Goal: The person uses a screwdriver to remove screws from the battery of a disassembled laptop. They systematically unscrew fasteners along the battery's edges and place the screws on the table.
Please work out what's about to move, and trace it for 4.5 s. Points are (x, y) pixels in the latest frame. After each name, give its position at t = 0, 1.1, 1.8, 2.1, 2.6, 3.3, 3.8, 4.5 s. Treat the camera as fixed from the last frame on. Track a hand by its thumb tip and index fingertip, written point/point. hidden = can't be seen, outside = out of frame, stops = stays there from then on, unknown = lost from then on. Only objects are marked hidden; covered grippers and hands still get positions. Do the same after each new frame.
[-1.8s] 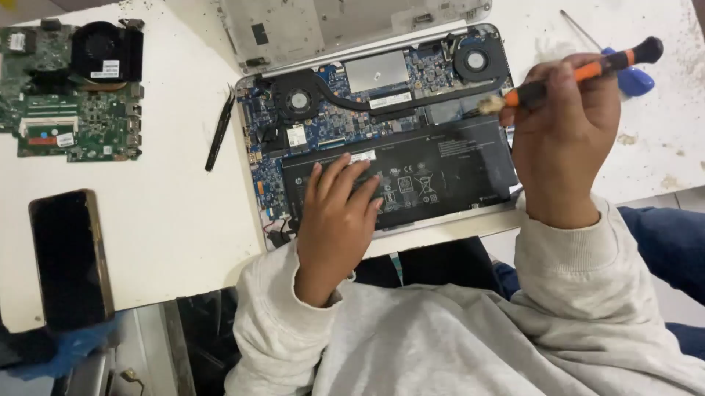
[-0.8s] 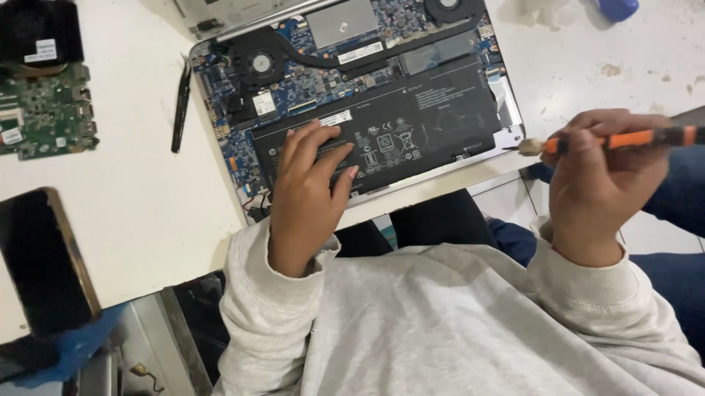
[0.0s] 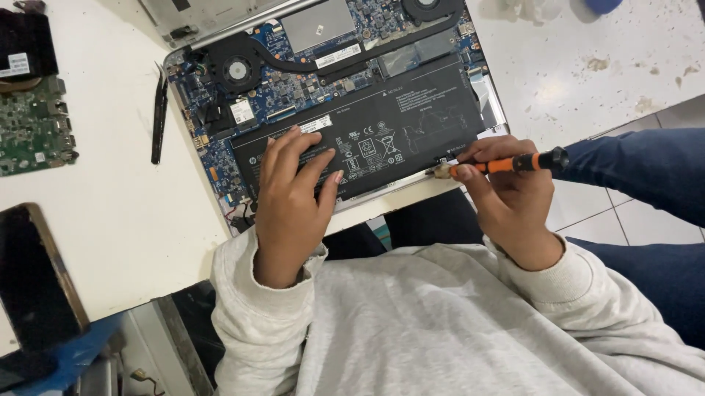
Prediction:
orange and black screwdriver: (501, 166) (481, 148) (490, 167) (494, 160) (495, 165) (495, 164) (492, 176) (497, 166)
left hand: (340, 171)/(332, 153) (336, 169)/(331, 152) (337, 167)/(333, 151) (337, 167)/(333, 151) (372, 187)/(336, 152) stops
right hand: (462, 164)/(481, 157) (445, 162)/(441, 158) (457, 184)/(480, 167) (467, 172)/(479, 157) (460, 170)/(476, 157) (468, 173)/(482, 160) (467, 181)/(481, 173) (452, 177)/(480, 162)

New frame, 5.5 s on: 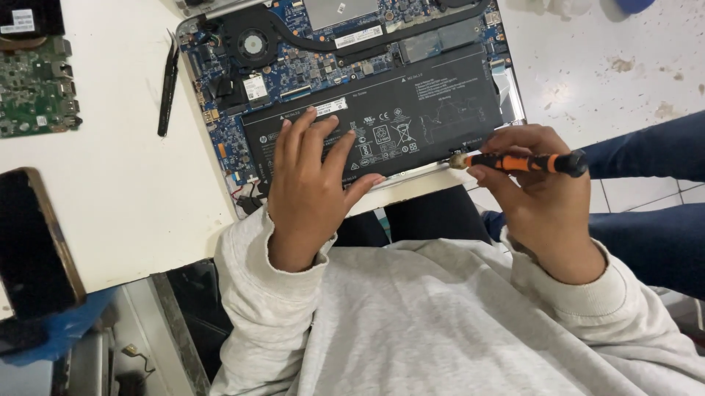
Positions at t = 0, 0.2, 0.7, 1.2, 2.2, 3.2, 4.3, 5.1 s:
orange and black screwdriver: (515, 163) (515, 160) (515, 164) (519, 173) (524, 171) (520, 168) (682, 134) outside
left hand: (384, 176)/(351, 136) (383, 175)/(350, 137) (384, 176)/(351, 136) (385, 176)/(353, 138) (439, 163)/(438, 170) (438, 167)/(438, 162) (534, 91)/(532, 89) (525, 2)/(516, 3)
right hand: (471, 167)/(493, 149) (485, 170)/(502, 162) (482, 173)/(503, 163) (486, 178)/(507, 168) (498, 177)/(523, 167) (491, 171)/(511, 165) (669, 135)/(702, 134) (624, 36)/outside

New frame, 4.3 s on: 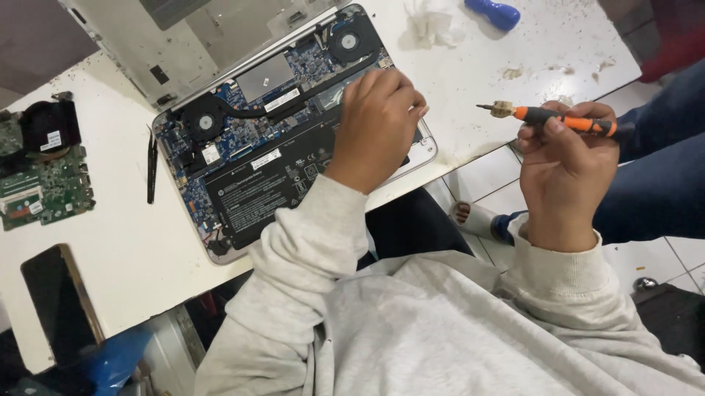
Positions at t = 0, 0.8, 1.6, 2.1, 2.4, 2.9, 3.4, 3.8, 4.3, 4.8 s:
orange and black screwdriver: (559, 120) (487, 7) (449, 42) (494, 44) (512, 102) (427, 172) (390, 191) (375, 186) (360, 191) (359, 190)
left hand: (423, 110)/(419, 109) (414, 40)/(408, 42) (365, 15)/(379, 21) (370, 27)/(382, 37) (375, 29)/(367, 31) (320, 217)/(316, 208) (319, 215)/(318, 209) (318, 215)/(316, 212) (317, 215)/(315, 212) (309, 214)/(311, 215)
right hand: (549, 123)/(574, 117) (494, 49)/(465, 25) (453, 55)/(450, 57) (474, 53)/(462, 50) (515, 84)/(494, 91) (390, 172)/(404, 165) (361, 190)/(373, 185) (346, 195)/(351, 185) (332, 205)/(330, 196) (339, 213)/(332, 203)

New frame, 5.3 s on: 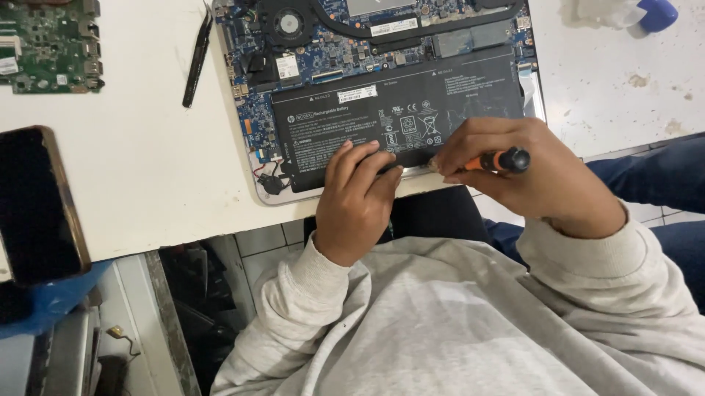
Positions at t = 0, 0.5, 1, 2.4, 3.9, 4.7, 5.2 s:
orange and black screwdriver: (480, 163) (490, 160) (486, 143) (493, 159) (493, 190) (504, 153) (455, 181)
left hand: (398, 171)/(399, 173) (393, 171)/(397, 174) (394, 171)/(398, 173) (391, 164)/(390, 157) (391, 166)/(390, 159) (375, 168)/(384, 148) (351, 173)/(348, 163)
right hand: (448, 177)/(447, 181) (441, 164)/(458, 153) (447, 163)/(447, 144) (470, 152)/(484, 155) (447, 178)/(460, 178) (455, 175)/(453, 169) (410, 179)/(429, 171)

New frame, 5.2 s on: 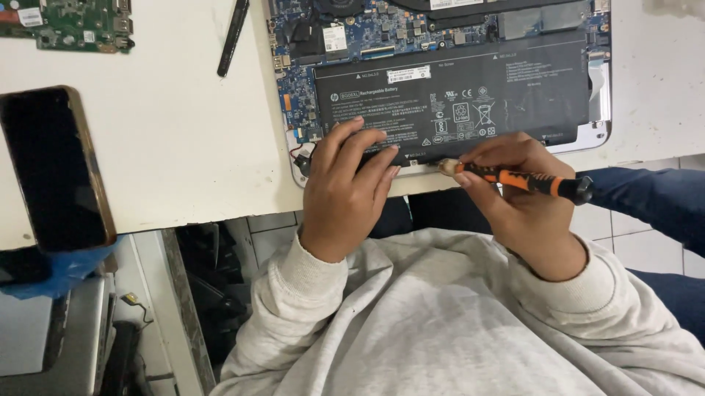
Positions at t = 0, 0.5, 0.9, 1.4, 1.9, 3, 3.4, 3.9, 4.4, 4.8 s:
orange and black screwdriver: (514, 179) (505, 181) (510, 175) (504, 175) (495, 174) (504, 155) (502, 180) (499, 172) (502, 189) (506, 182)
left hand: (394, 161)/(394, 151) (395, 160)/(392, 152) (395, 161)/(392, 152) (393, 160)/(392, 152) (394, 160)/(391, 152) (448, 163)/(441, 158) (448, 168)/(440, 157) (448, 163)/(430, 164) (400, 156)/(393, 149) (399, 157)/(394, 150)
right hand: (462, 173)/(485, 166) (453, 174)/(473, 170) (458, 171)/(476, 170) (453, 171)/(469, 170) (444, 184)/(454, 170) (442, 185)/(472, 141) (458, 184)/(458, 187) (448, 163)/(476, 162) (454, 199)/(471, 187) (469, 185)/(479, 184)

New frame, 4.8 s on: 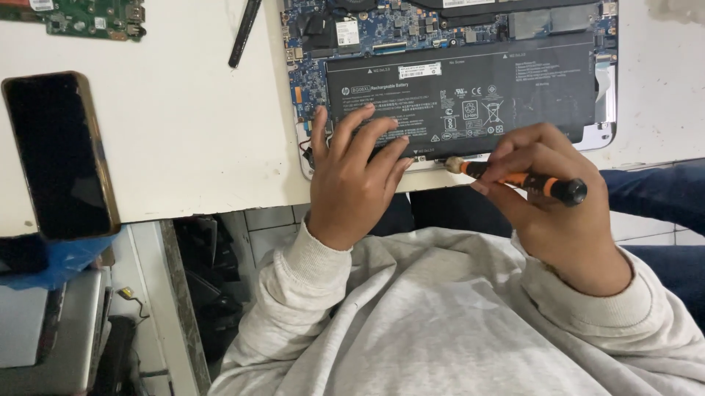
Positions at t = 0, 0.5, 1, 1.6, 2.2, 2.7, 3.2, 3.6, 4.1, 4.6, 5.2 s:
orange and black screwdriver: (514, 178) (512, 180) (512, 183) (517, 173) (514, 182) (510, 174) (502, 150) (497, 163) (511, 154) (515, 171) (530, 155)
left hand: (407, 153)/(402, 146) (408, 154)/(403, 145) (409, 154)/(403, 145) (410, 154)/(403, 148) (409, 154)/(402, 148) (409, 153)/(403, 149) (407, 153)/(403, 150) (411, 154)/(403, 150) (407, 151)/(404, 149) (418, 162)/(419, 159) (436, 160)/(435, 158)
right hand: (477, 181)/(488, 180) (473, 173)/(488, 169) (477, 179)/(496, 159) (488, 178)/(511, 163) (486, 176)/(511, 178) (477, 178)/(495, 177) (468, 159)/(490, 138) (453, 159)/(486, 156) (479, 163)/(500, 151) (478, 172)/(501, 164) (500, 167)/(527, 157)

